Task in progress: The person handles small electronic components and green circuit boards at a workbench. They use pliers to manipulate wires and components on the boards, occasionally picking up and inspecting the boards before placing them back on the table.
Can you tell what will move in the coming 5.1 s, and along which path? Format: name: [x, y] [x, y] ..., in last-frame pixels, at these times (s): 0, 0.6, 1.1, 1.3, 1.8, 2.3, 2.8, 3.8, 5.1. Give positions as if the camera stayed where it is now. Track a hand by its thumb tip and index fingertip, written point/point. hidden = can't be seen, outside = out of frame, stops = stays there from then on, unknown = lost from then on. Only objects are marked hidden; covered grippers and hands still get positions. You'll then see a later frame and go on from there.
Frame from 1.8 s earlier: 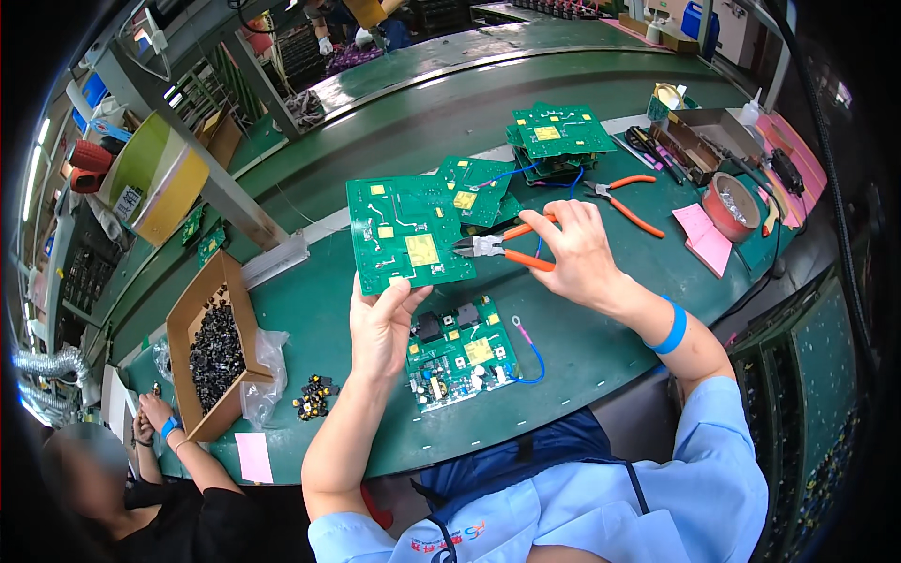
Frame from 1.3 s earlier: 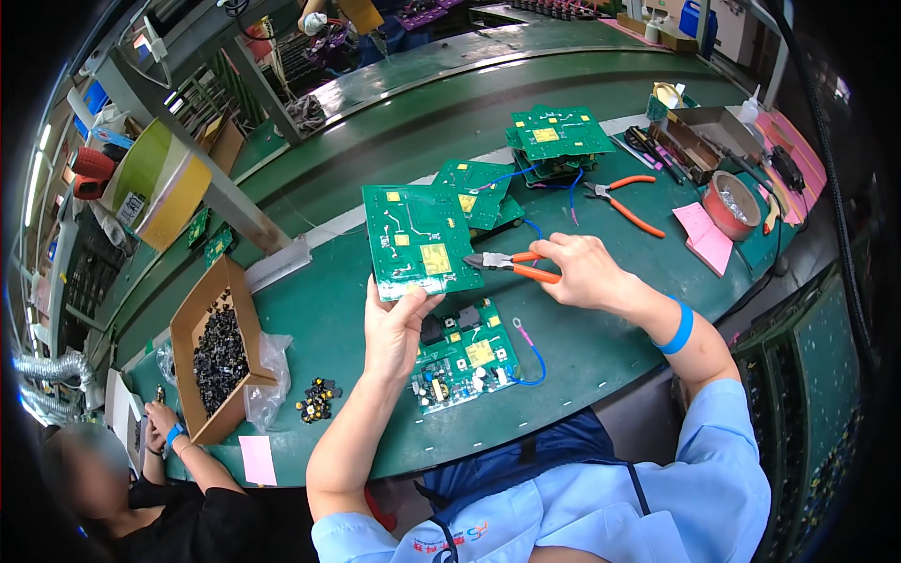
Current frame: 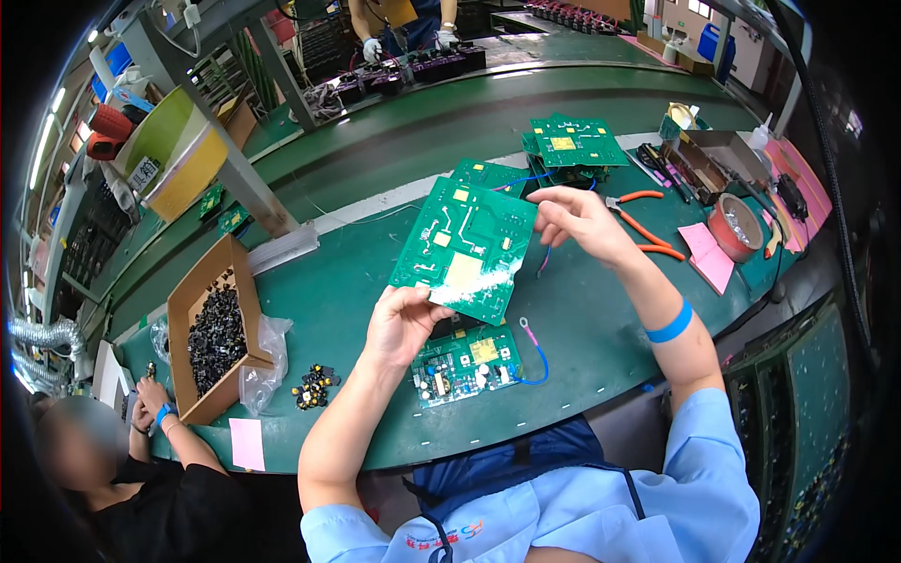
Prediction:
green circuit board with blue wire: [465, 249] [463, 256] [468, 256] [466, 254] [442, 268] [436, 272] [425, 273] [463, 349] [463, 349]
green circuit board with blue wire: [490, 177] [490, 177] [490, 177] [490, 177] [490, 177] [490, 177] [490, 177] [490, 177] [476, 225]
left hand: [421, 288]/[434, 269] [385, 252]/[436, 252] [403, 262]/[436, 257] [400, 262]/[431, 256] [370, 259]/[405, 258] [381, 279]/[398, 260] [373, 297]/[385, 270] [419, 221]/[406, 223] [410, 218]/[431, 218]
right hand: [540, 211]/[530, 204] [527, 227]/[515, 217] [530, 224]/[520, 214] [530, 225]/[520, 212] [516, 250]/[507, 242] [508, 259]/[500, 253] [490, 269]/[488, 257] [505, 289]/[493, 283] [543, 209]/[526, 200]

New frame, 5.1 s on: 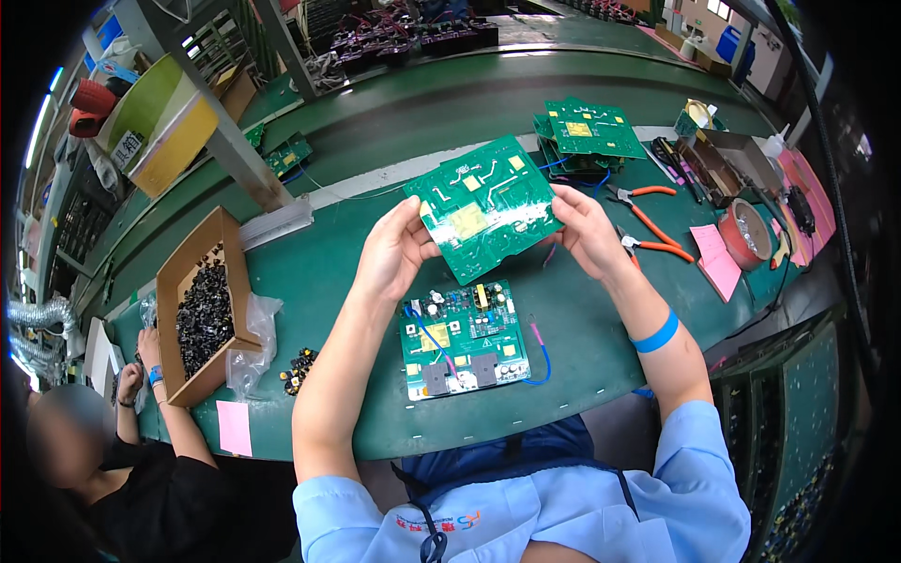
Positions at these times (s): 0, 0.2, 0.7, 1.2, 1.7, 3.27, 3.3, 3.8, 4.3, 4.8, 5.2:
orange-handled cutting pliers: [642, 249] [642, 249] [642, 249] [642, 249] [642, 249] [497, 235] [497, 235] [500, 242] [614, 246] [627, 257] [627, 257]
green circuit board with blue wire: [483, 208] [475, 209] [471, 208] [467, 209] [435, 188] [418, 191] [418, 191] [420, 191] [435, 189] [458, 184] [478, 292]
left hand: [412, 197]/[435, 198] [407, 200]/[426, 195] [431, 219]/[427, 194] [416, 213]/[423, 195] [391, 206]/[387, 186] [402, 206]/[382, 186] [402, 206]/[381, 186] [408, 208]/[384, 187] [404, 211]/[388, 187] [415, 225]/[406, 192] [404, 314]/[408, 309]
right hand: [556, 197]/[537, 185] [550, 206]/[530, 196] [544, 211]/[522, 202] [544, 213]/[526, 200] [641, 287]/[664, 234] [540, 262]/[530, 213] [539, 260]/[529, 213] [534, 272]/[521, 235] [617, 281]/[630, 236] [578, 197]/[546, 213] [536, 256]/[514, 224]

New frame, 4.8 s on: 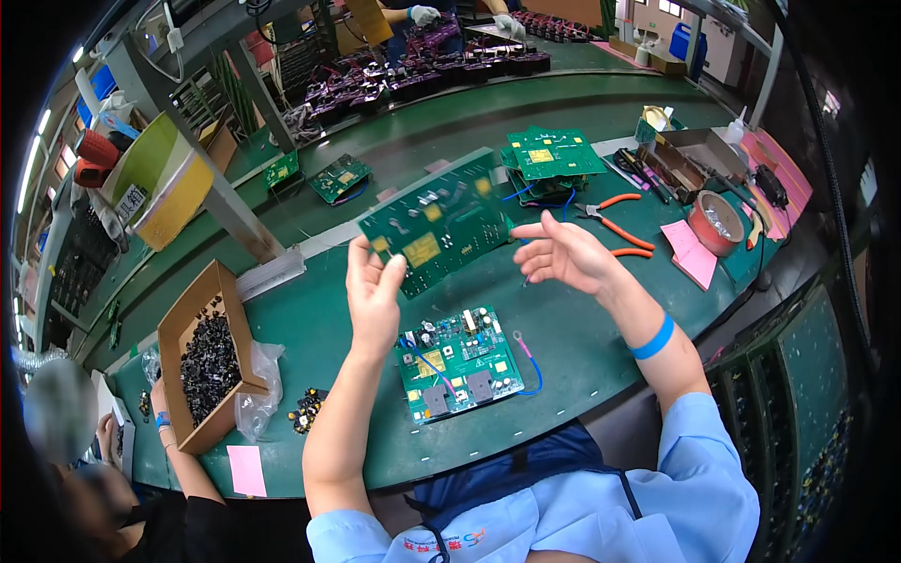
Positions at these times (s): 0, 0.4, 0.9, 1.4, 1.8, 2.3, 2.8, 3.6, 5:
green circuit board with blue wire: [436, 222] [465, 316] [457, 354] stops
green circuit board with blue wire: [339, 177] [339, 177] [339, 177] [339, 177] [339, 177] [339, 177] [339, 177] [413, 134] [505, 207]
left hand: [403, 263]/[392, 234] [401, 344]/[404, 338] [391, 370]/[395, 339] [379, 374]/[388, 361] [364, 386]/[375, 381] [362, 213]/[358, 221] [373, 183]/[374, 190] [341, 177]/[346, 174] [407, 210]/[430, 210]
right hand: [546, 220]/[519, 238] [513, 278]/[492, 253] [503, 327]/[493, 292] [505, 336]/[493, 293] [507, 330]/[496, 284] [500, 301]/[494, 291] [494, 319]/[490, 306] [500, 285]/[497, 279] [542, 236]/[520, 238]

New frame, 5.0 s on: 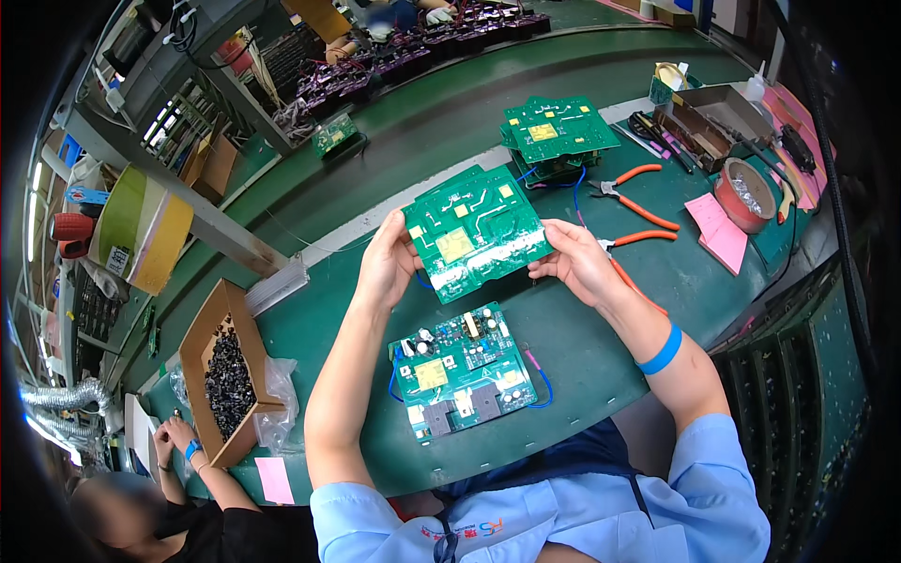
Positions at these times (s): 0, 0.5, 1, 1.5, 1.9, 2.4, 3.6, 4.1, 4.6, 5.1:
green circuit board with blue wire: [476, 232] [473, 238] [471, 239] [468, 240] [466, 240] [460, 239] [441, 263] [460, 367] stops
left hand: [396, 211]/[422, 206] [398, 215]/[423, 211] [398, 217]/[423, 215] [396, 218]/[420, 217] [393, 216]/[417, 214] [384, 211]/[410, 210] [381, 274]/[394, 252] [446, 446]/[439, 403] [343, 456]/[333, 433] [381, 150]/[374, 142]
right hand: [550, 225]/[526, 228] [541, 232]/[520, 236] [538, 236]/[518, 239] [536, 234]/[516, 243] [535, 236]/[513, 240] [532, 241]/[509, 242] [516, 275]/[503, 255] [506, 305]/[492, 287] [513, 364]/[496, 330] [493, 426]/[458, 406]

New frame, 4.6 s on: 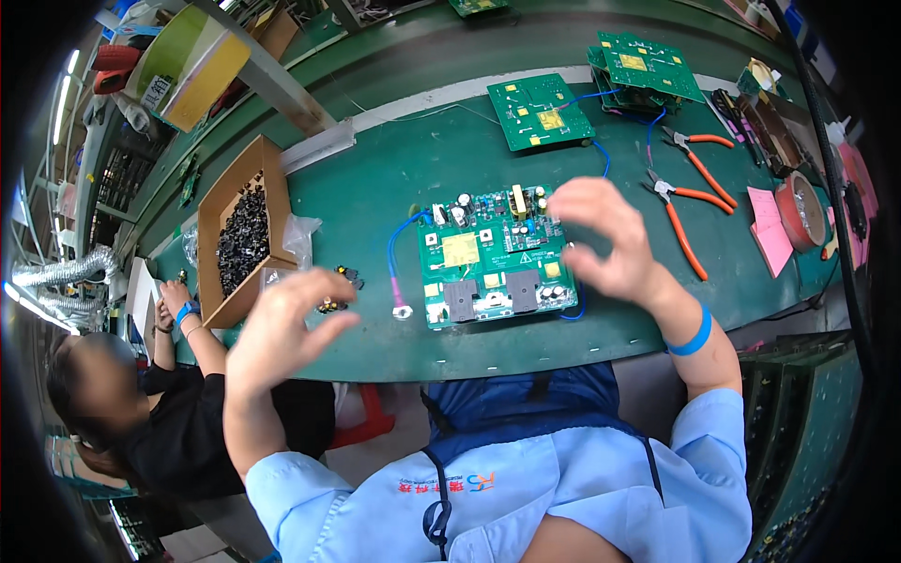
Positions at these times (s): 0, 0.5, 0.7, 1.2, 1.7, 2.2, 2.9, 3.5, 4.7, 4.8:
green circuit board with blue wire: [479, 6] [479, 6] [479, 6] [479, 6] [496, 7] [516, 8] [525, 11] [497, 38] [455, 101] [464, 110]
left hand: [349, 318]/[345, 289] [464, 32]/[458, 24] [473, 39]/[465, 31] [479, 34]/[468, 32] [483, 18]/[467, 18] [505, 18]/[503, 17] [523, 31]/[517, 18] [476, 27]/[476, 29] [398, 117]/[408, 101] [409, 118]/[420, 105]
right hand: [559, 261]/[553, 216] [517, 326]/[492, 288] [530, 346]/[510, 285] [547, 296]/[539, 242] [571, 235]/[562, 217] [565, 240]/[559, 222] [557, 238]/[556, 221] [557, 244]/[558, 224] [557, 108]/[536, 105] [547, 121]/[532, 112]

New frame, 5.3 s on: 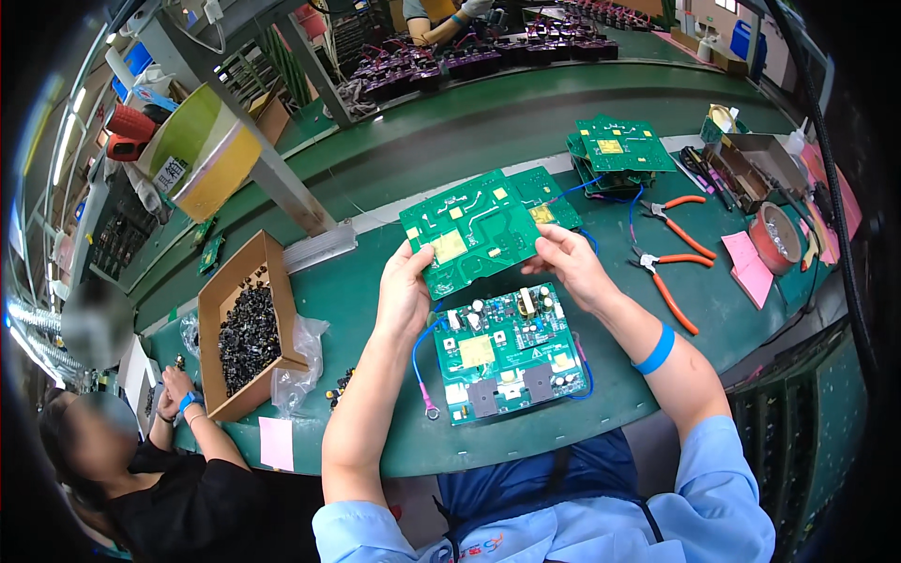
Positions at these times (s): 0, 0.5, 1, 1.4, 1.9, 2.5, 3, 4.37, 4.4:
left hand: [431, 246]/[441, 229] [430, 248]/[437, 233] [420, 240]/[433, 230] [407, 236]/[429, 227] [400, 233]/[435, 226] [423, 241]/[439, 231] [429, 246]/[445, 237] [438, 245]/[451, 236] [437, 246]/[450, 235]

